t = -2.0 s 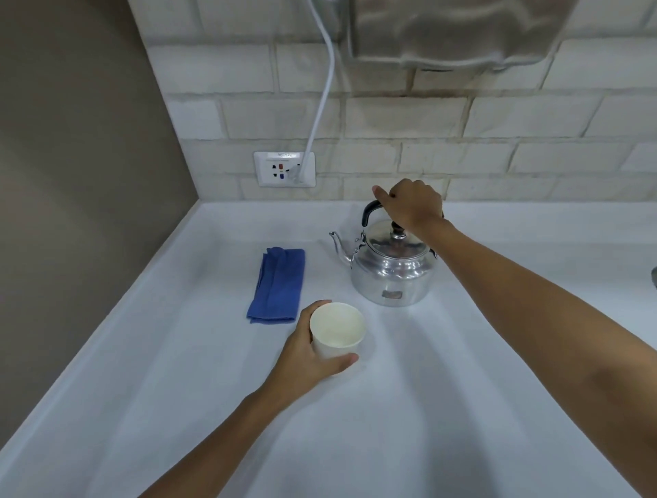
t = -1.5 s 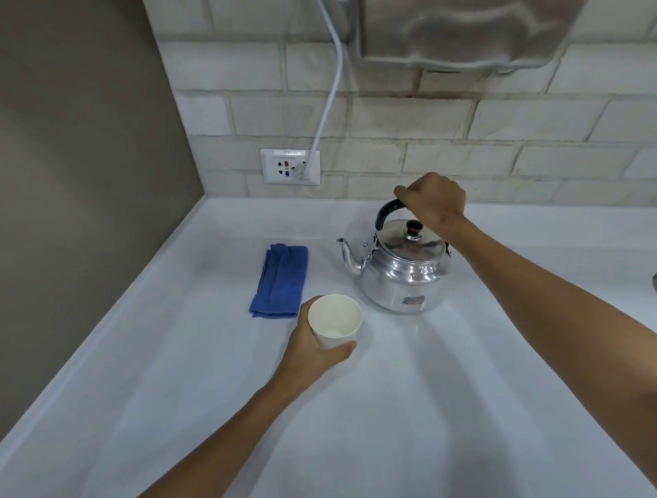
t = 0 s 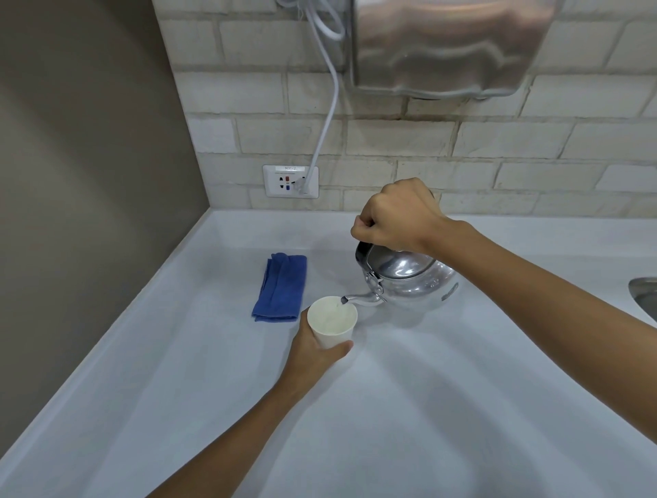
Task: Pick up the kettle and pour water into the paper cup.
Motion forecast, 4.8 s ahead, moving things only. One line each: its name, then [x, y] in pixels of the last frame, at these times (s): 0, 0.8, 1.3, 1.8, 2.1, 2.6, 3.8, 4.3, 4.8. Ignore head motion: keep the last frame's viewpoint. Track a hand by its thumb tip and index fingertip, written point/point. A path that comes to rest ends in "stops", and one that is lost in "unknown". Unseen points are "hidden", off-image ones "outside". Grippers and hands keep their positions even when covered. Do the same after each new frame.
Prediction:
silver kettle with black handle: [411, 271] [404, 264] [406, 261] [408, 258] [410, 258] [412, 256] [415, 266] [400, 268] [389, 268]
right hand: [367, 219]/[390, 222] [357, 219]/[378, 223] [356, 215]/[381, 219] [358, 213]/[382, 217] [359, 212]/[385, 215] [359, 209]/[386, 213] [368, 208]/[396, 215] [383, 188]/[402, 203] [384, 199]/[388, 213]

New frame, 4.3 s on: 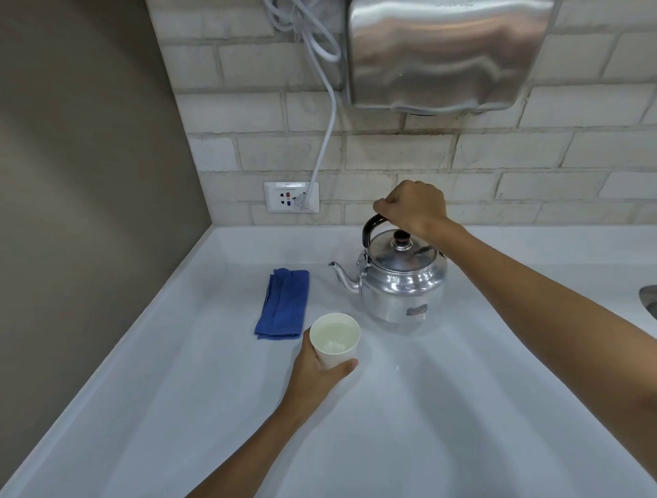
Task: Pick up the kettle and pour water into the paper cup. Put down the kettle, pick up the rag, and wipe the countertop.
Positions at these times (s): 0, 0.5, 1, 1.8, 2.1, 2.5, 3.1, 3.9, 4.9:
silver kettle with black handle: [402, 282] [392, 282] [388, 281] stops
folded blue rag: [283, 305] [283, 305] [283, 305] [283, 305] [288, 303] [284, 303] [302, 321] [242, 393] [316, 477]
left hand: [357, 362]/[327, 325] [357, 361]/[327, 324] [358, 362]/[328, 325] [296, 362]/[281, 312] [294, 295]/[285, 271] [302, 296]/[290, 278] [321, 325]/[321, 296] [254, 386]/[254, 354] [335, 461]/[342, 463]
right hand: [382, 203]/[402, 218] [384, 214]/[389, 227] [379, 216]/[386, 228] [398, 254]/[395, 237] [377, 340]/[385, 319] [373, 344]/[388, 317] [374, 345]/[387, 319] stops

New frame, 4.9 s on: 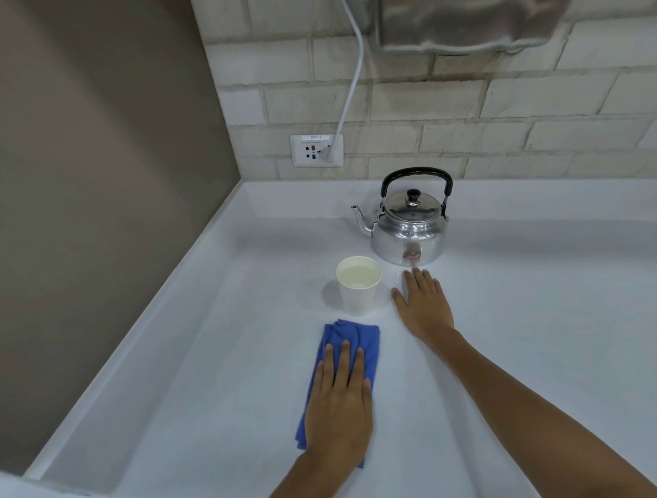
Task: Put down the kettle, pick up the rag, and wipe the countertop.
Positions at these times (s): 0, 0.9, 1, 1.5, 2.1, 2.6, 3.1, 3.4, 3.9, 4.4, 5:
folded blue rag: [341, 388] [396, 397] [435, 366] [456, 345] [442, 319] [419, 308] [386, 372] [414, 364] [351, 392] [339, 394] [293, 303]
left hand: [358, 372]/[363, 381] [297, 318]/[285, 293] [298, 317]/[286, 292] [298, 318]/[287, 291] [299, 316]/[286, 291] [299, 318]/[287, 292] [300, 317]/[287, 292] [298, 318]/[285, 291] [298, 316]/[285, 292] [364, 376]/[361, 355] [306, 291]/[295, 270]
right hand: [397, 289]/[408, 271] [390, 404]/[389, 371] [423, 359]/[429, 329] [442, 331]/[450, 295] [430, 308]/[428, 275] [410, 304]/[395, 275] [368, 391]/[375, 346] [411, 363]/[411, 330] [328, 425]/[341, 377] [407, 304]/[413, 280] [399, 305]/[408, 280]

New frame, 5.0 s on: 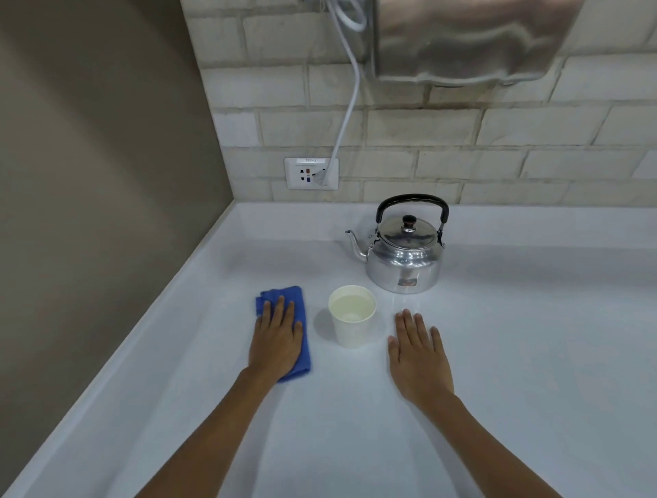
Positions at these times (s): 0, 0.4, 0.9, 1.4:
folded blue rag: [283, 333] [289, 328] [312, 296] [311, 276]
left hand: [297, 320]/[286, 296] [301, 319]/[301, 298] [329, 292]/[330, 275] [326, 270]/[327, 252]

